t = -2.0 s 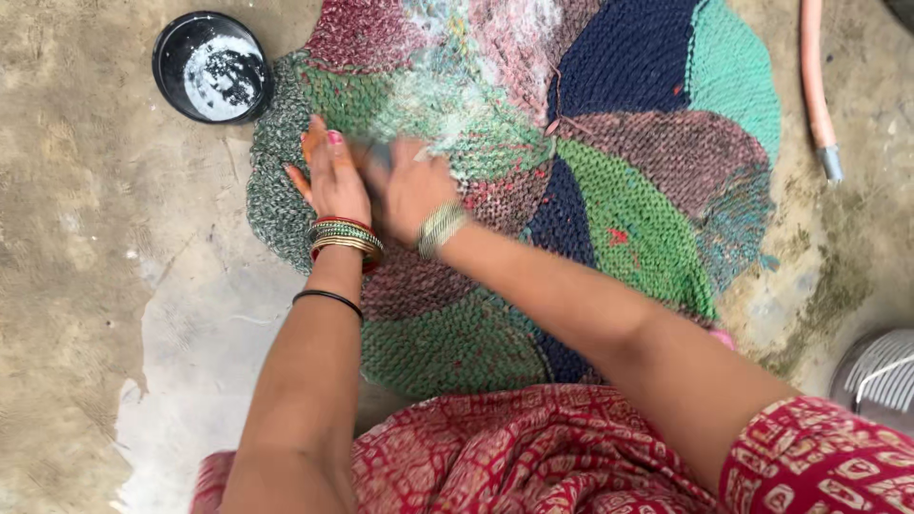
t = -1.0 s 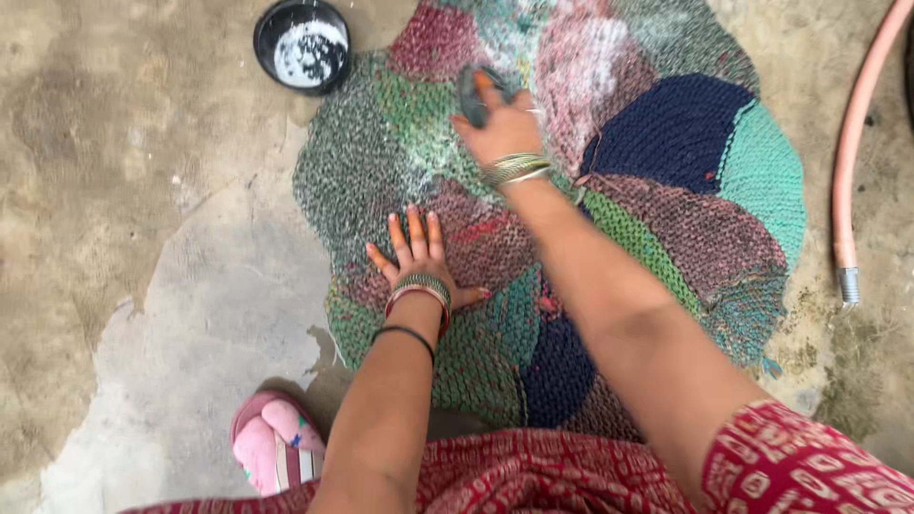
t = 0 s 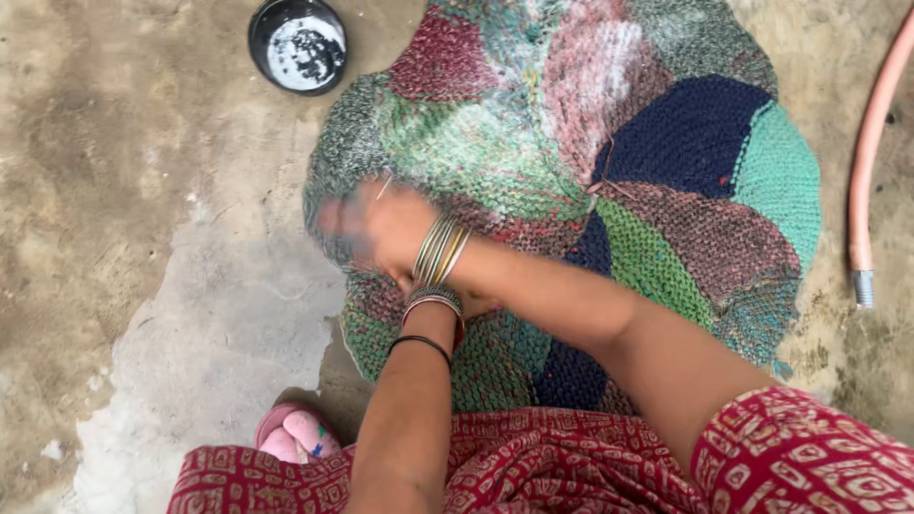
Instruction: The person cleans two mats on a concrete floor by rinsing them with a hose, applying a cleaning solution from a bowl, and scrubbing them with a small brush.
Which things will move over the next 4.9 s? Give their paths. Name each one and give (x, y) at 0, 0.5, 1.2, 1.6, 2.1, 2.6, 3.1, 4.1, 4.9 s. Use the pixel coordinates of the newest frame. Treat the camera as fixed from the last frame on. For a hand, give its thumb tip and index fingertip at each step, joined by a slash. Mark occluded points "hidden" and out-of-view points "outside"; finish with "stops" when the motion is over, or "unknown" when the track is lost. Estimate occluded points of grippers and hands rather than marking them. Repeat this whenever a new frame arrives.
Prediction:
small dark gray scrub brush: (350, 226) (494, 158) (468, 231) (437, 273) (439, 252) (469, 201) (497, 174) (553, 152) (460, 120)
left hand: (494, 306)/(438, 225) (490, 307)/(433, 226) (493, 311)/(437, 224) (475, 328)/(400, 259) (479, 333)/(409, 264) (476, 353)/(399, 278) (476, 355)/(399, 279) (477, 339)/(397, 267) (468, 321)/(378, 251)
right hand: (365, 245)/(332, 198) (467, 199)/(476, 145) (463, 261)/(475, 209) (439, 300)/(458, 248) (457, 259)/(488, 215) (466, 218)/(460, 175) (486, 198)/(493, 155) (504, 182)/(554, 148) (426, 175)/(442, 123)

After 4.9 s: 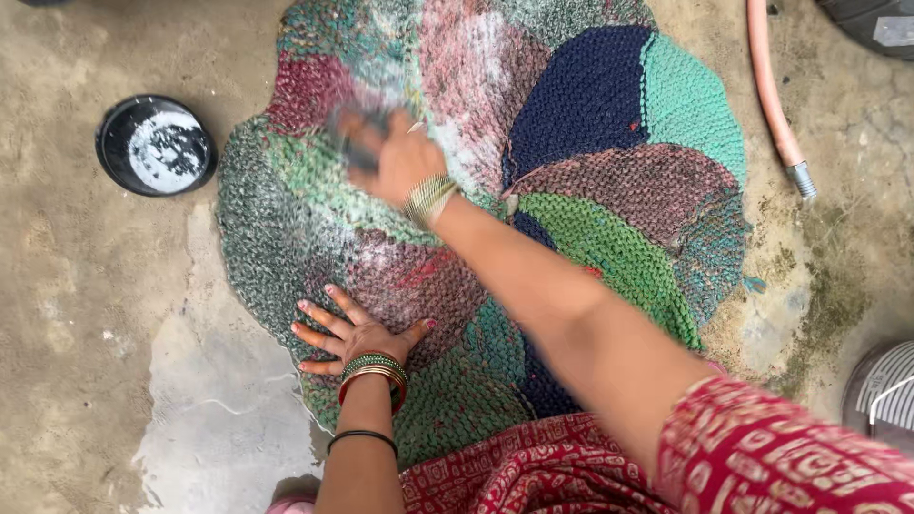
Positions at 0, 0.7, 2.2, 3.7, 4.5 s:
small dark gray scrub brush: (360, 137) (298, 229) (395, 102) (355, 72) (463, 187)
left hand: (433, 327)/(325, 286) (435, 323)/(333, 280) (431, 321)/(329, 277) (482, 306)/(422, 235) (484, 292)/(421, 221)
right hand: (344, 200)/(343, 146) (310, 254)/(276, 202) (383, 141)/(385, 93) (349, 123)/(347, 73) (440, 219)/(435, 171)

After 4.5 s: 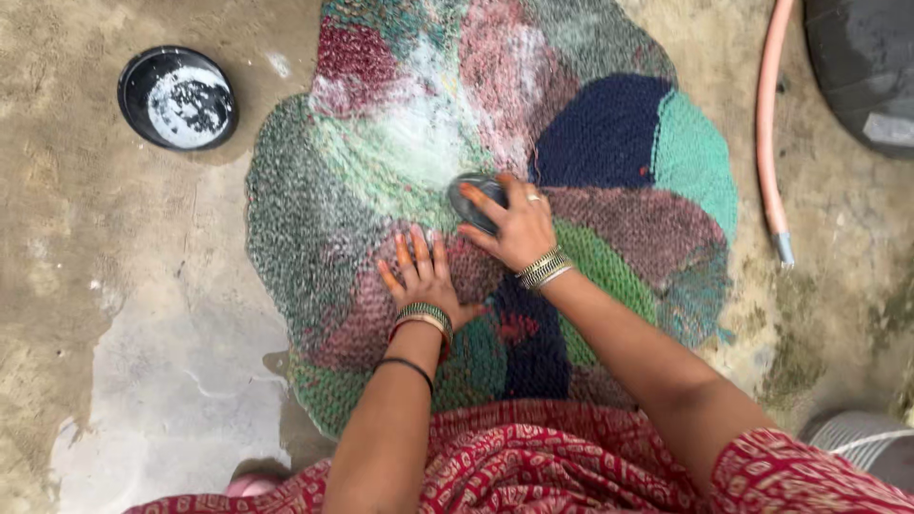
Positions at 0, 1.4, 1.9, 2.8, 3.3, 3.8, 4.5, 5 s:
small dark gray scrub brush: (480, 201) outside outside (449, 109) (461, 12) outside (472, 217) (423, 159)
left hand: (484, 308)/(432, 230) (491, 163)/(410, 88) (498, 168)/(419, 99) (472, 180)/(408, 102) (503, 169)/(436, 91) (481, 154)/(396, 84) (417, 206)/(374, 156) (334, 185)/(268, 132)
right hand: (454, 229)/(456, 183) outside outside (434, 132)/(427, 69) (444, 49)/outside (531, 16)/outside (450, 230)/(462, 179) (398, 190)/(412, 138)

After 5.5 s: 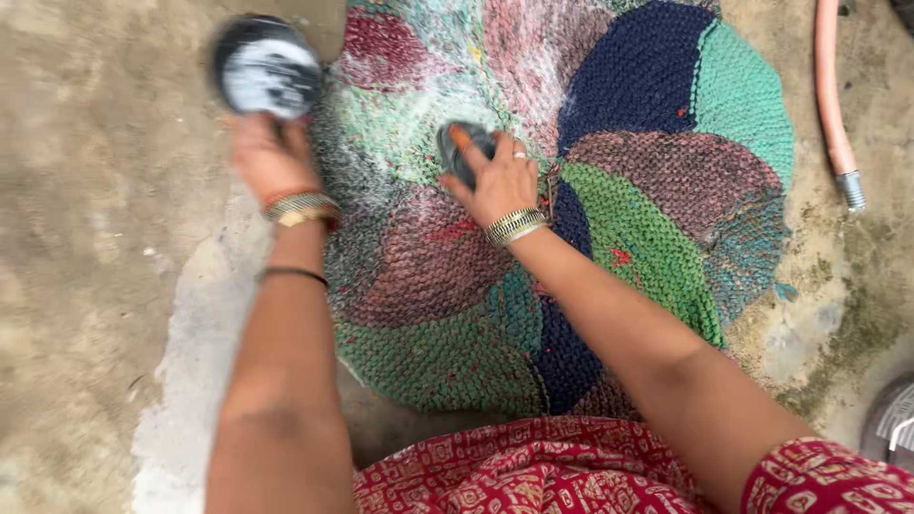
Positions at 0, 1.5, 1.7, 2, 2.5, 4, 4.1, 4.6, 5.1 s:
small dark gray scrub brush: (467, 151) (521, 206) (521, 206) (523, 210) (468, 372) (478, 235) (507, 227) (511, 244) (530, 288)
black bowl of white detergent: (266, 69) (412, 266) (412, 267) (419, 280) (368, 237) (406, 226) stops
left hand: (295, 127)/(282, 128) (433, 343)/(405, 298) (451, 356)/(434, 306) (440, 317)/(410, 288) (396, 285)/(353, 264) (522, 420)/(464, 347) (523, 420)/(464, 345) (523, 425)/(463, 345) (485, 420)/(477, 353)
right hand: (445, 186)/(456, 134) (492, 374)/(469, 340) (486, 375)/(481, 357) (505, 267)/(511, 224) (464, 380)/(460, 321) (459, 277)/(461, 226) (470, 271)/(486, 220) (482, 284)/(515, 227) (505, 314)/(528, 260)

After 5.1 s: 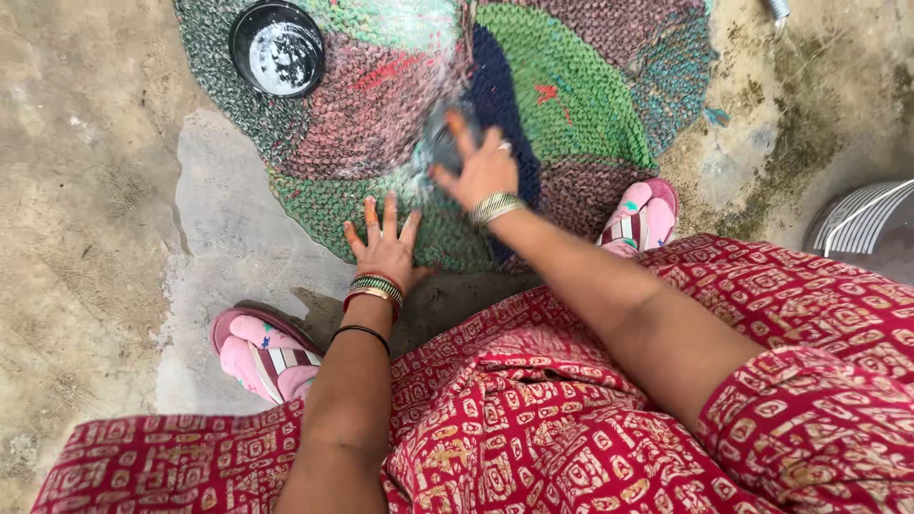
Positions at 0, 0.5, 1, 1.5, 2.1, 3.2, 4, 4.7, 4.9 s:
small dark gray scrub brush: (454, 137) (402, 218) (406, 190) (333, 178) (393, 75) (318, 61) (358, 86) (362, 134) (374, 169)
left hand: (426, 276)/(414, 214) (385, 196)/(357, 182) (425, 191)/(351, 159) (443, 241)/(381, 184) (443, 241)/(371, 179) (440, 236)/(369, 174) (437, 232)/(366, 174) (355, 179)/(309, 169) (295, 187)/(301, 177)
right hand: (436, 172)/(455, 109) (405, 244)/(398, 189) (422, 223)/(399, 164) (365, 201)/(353, 142) (374, 138)/(392, 73) (329, 121)/(316, 54) (377, 136)/(383, 74) (362, 173)/(370, 117) (395, 199)/(375, 142)

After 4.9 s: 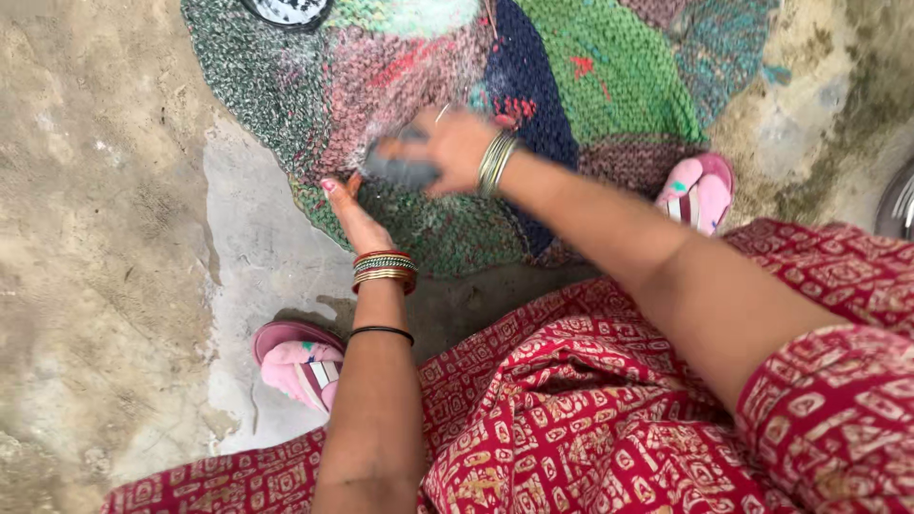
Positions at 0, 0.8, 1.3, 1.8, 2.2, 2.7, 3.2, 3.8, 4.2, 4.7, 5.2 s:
small dark gray scrub brush: (401, 160) (428, 181) (434, 190) (444, 163) (491, 15) (408, 27) (370, 47) (327, 128) (407, 43) (359, 96) (371, 46)
left hand: (326, 186)/(332, 175) (329, 180)/(326, 189) (367, 163)/(349, 160) (369, 159)/(339, 165) (464, 195)/(379, 152) (478, 212)/(390, 151) (474, 206)/(383, 144) (476, 209)/(390, 142) (479, 202)/(389, 141) (468, 200)/(394, 152) (466, 198)/(413, 134)
right hand: (426, 188)/(400, 131) (431, 220)/(439, 152) (441, 230)/(440, 162) (452, 210)/(440, 138) (452, 77)/outside (388, 95)/(411, 2) (348, 110)/(372, 29) (350, 168)/(346, 94) (388, 99)/(422, 8) (365, 151)/(374, 78) (363, 108)/(395, 33)

